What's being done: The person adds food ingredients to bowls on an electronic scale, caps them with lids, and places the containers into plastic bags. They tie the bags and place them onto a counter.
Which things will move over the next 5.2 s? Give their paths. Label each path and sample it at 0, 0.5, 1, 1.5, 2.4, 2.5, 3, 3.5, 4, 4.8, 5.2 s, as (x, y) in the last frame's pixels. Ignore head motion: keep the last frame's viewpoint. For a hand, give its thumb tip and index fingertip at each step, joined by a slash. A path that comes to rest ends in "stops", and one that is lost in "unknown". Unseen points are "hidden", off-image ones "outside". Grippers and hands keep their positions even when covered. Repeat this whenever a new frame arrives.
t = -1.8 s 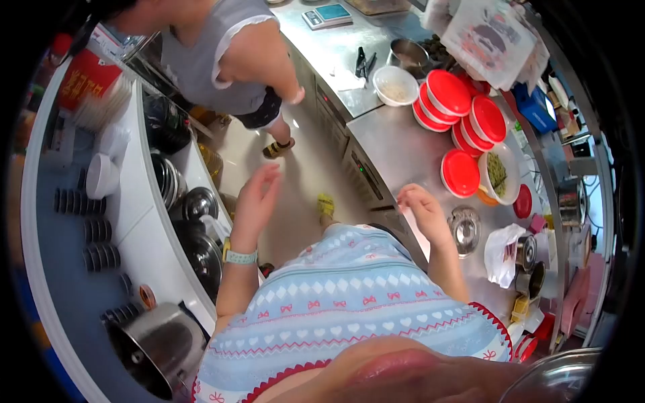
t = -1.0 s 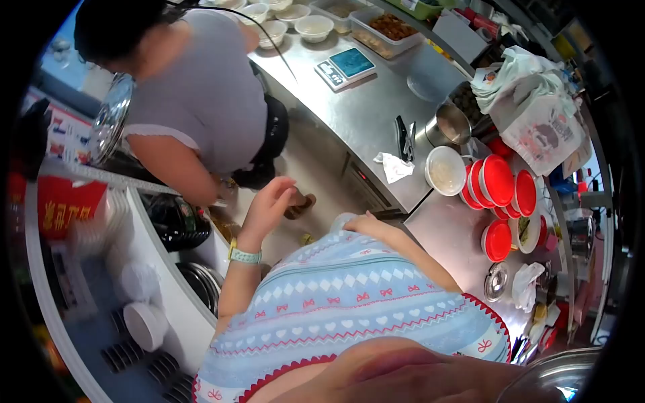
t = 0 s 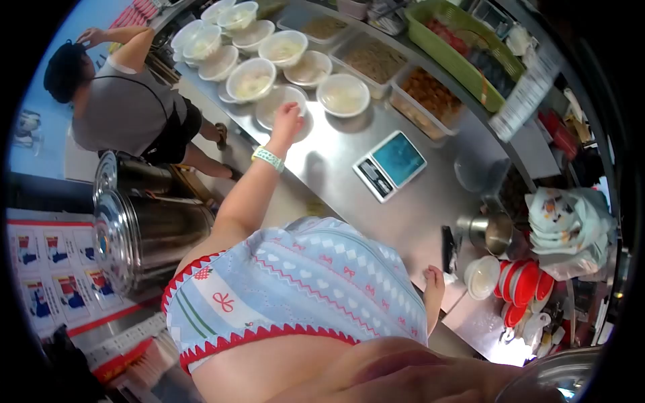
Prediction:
white plastic food bowl: (343, 97) (343, 97) (343, 97) (346, 99) (405, 203) (405, 202) (408, 199) (411, 154) (405, 157) (399, 165) (399, 165)
clear round bowl lid: (344, 94) (344, 94) (344, 94) (348, 98) (407, 201) (406, 201) (408, 198) (458, 192) (435, 204) stops
left hand: (299, 108)/(297, 104) (338, 110)/(342, 116) (337, 115)/(340, 121) (334, 112)/(331, 114) (399, 168)/(411, 187) (400, 165)/(412, 185) (406, 167)/(417, 186) (400, 135)/(406, 141) (388, 134)/(393, 143) (368, 134)/(374, 142) (364, 146)/(369, 151)
right hand: (428, 268)/(427, 264) (375, 198)/(375, 192) (370, 207)/(369, 203) (370, 186)/(371, 183) (431, 213)/(445, 206) (432, 213)/(440, 207) (430, 213)/(428, 205) (446, 228)/(452, 216) (427, 186)/(421, 183) (451, 97)/(450, 92) (455, 92)/(455, 88)

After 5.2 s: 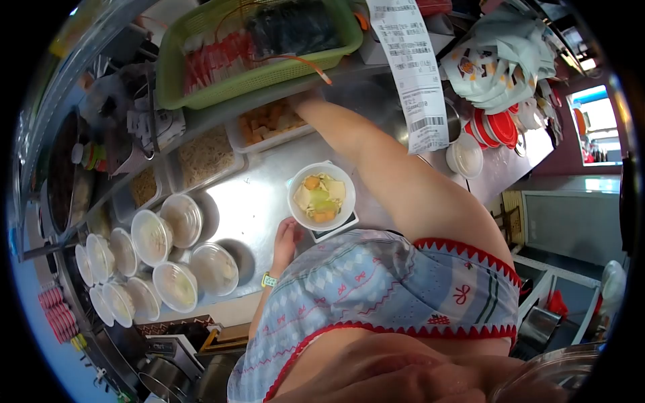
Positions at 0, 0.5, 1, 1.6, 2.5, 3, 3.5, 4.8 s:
long paper order receipt: (414, 73) (414, 73) (414, 73) (414, 73) (414, 73) (407, 73) (382, 73) hidden
left hand: (290, 224)/(297, 219) (287, 228)/(292, 222) (284, 232)/(288, 225) (286, 229)/(289, 224) (330, 230)/(326, 220) (405, 120)/(402, 92) (384, 111)/(374, 84) (219, 305)/(211, 308)
right hand: (283, 84)/(277, 79) (275, 87)/(269, 81) (266, 90)/(260, 82) (269, 77)/(268, 67) (343, 212)/(332, 201) (395, 218)/(387, 212) (411, 215)/(404, 208) (302, 315)/(304, 314)

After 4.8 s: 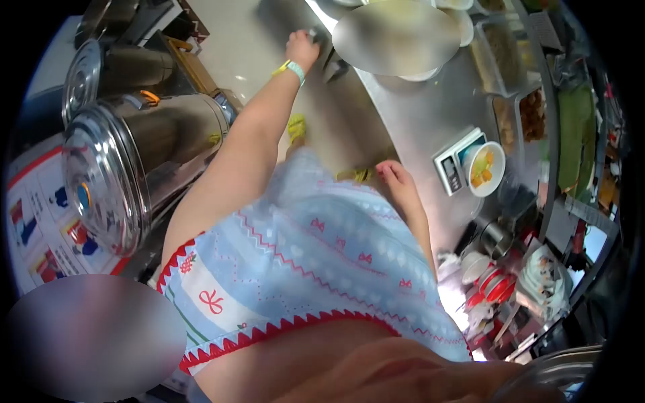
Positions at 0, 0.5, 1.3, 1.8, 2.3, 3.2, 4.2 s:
stainless steel fridge door: (292, 30) (351, 95) (337, 194) (341, 202) stops
white rectangular container lid: hidden hidden (402, 140) (401, 137) (360, 137) (339, 149) (342, 148)
left hand: (317, 43)/(305, 32) (326, 84)/(325, 72) (303, 192)/(299, 193) (345, 158)/(342, 161) (348, 137)/(350, 122) (336, 142)/(333, 141) (339, 141)/(337, 140)
right hand: (383, 167)/(378, 169) (393, 190)/(390, 189) (389, 155)/(392, 159) (384, 129)/(386, 124) (362, 135)/(361, 131) (402, 142)/(405, 136) (408, 142)/(413, 145)

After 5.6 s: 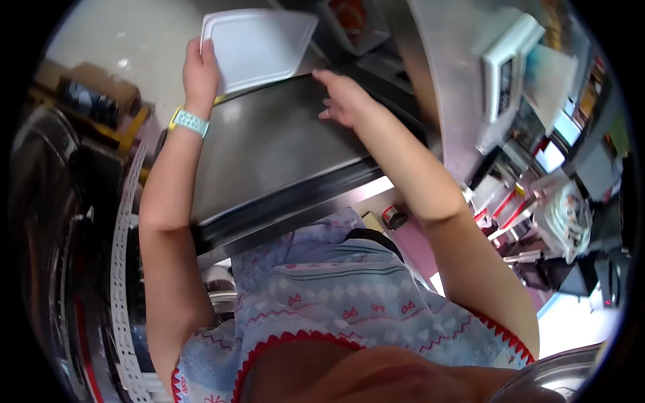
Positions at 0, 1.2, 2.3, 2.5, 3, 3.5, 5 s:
stainless steel fridge door: (277, 151) (237, 125) (535, 150) hidden hidden hidden hidden
white rectangular container lid: (256, 47) (360, 20) hidden hidden hidden hidden hidden
orange crab sticks: hidden hidden (551, 106) (544, 90) (543, 85) (541, 81) (539, 86)
left hand: (213, 45)/(212, 44) (201, 192)/(195, 175) (519, 177)/(512, 174) unknown
right hand: (316, 70)/(318, 76) (347, 32)/(349, 34) (552, 150)/(552, 141) (553, 127)/(556, 120) (553, 123)/(557, 115) (554, 120)/(554, 113) (543, 134)/(535, 127)

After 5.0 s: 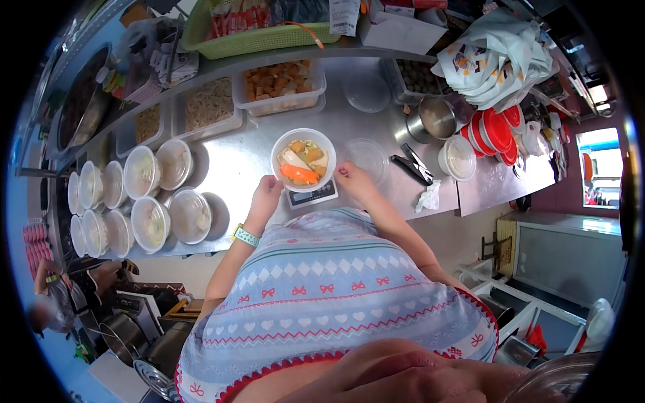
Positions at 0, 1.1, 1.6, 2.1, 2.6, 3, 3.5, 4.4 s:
left hand: (279, 183)/(276, 181) (280, 186)/(282, 187) (279, 186)/(281, 188) (271, 196)/(274, 195) (273, 231)/(275, 227) (272, 245)/(273, 241) (247, 254)/(251, 251) (116, 269)/(118, 266)
right hand: (334, 173)/(336, 170) (336, 177)/(333, 179) (335, 180)/(332, 181) (341, 200)/(339, 196) (339, 203)/(328, 190) (340, 203)/(330, 191) (317, 235)/(313, 231) (49, 137)/(51, 120)

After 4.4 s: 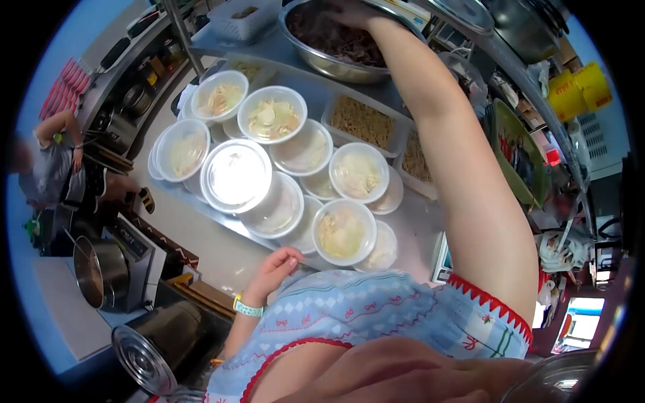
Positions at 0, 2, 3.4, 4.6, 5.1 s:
left hand: (298, 263)/(304, 261) (335, 268)/(338, 269) (413, 313)/(415, 312) (383, 304)/(386, 303) (300, 275)/(304, 273)
right hand: (322, 14)/(327, 1) (506, 182)/(505, 176) (469, 261)/(469, 256) (474, 224)/(475, 219) (386, 36)/(370, 27)

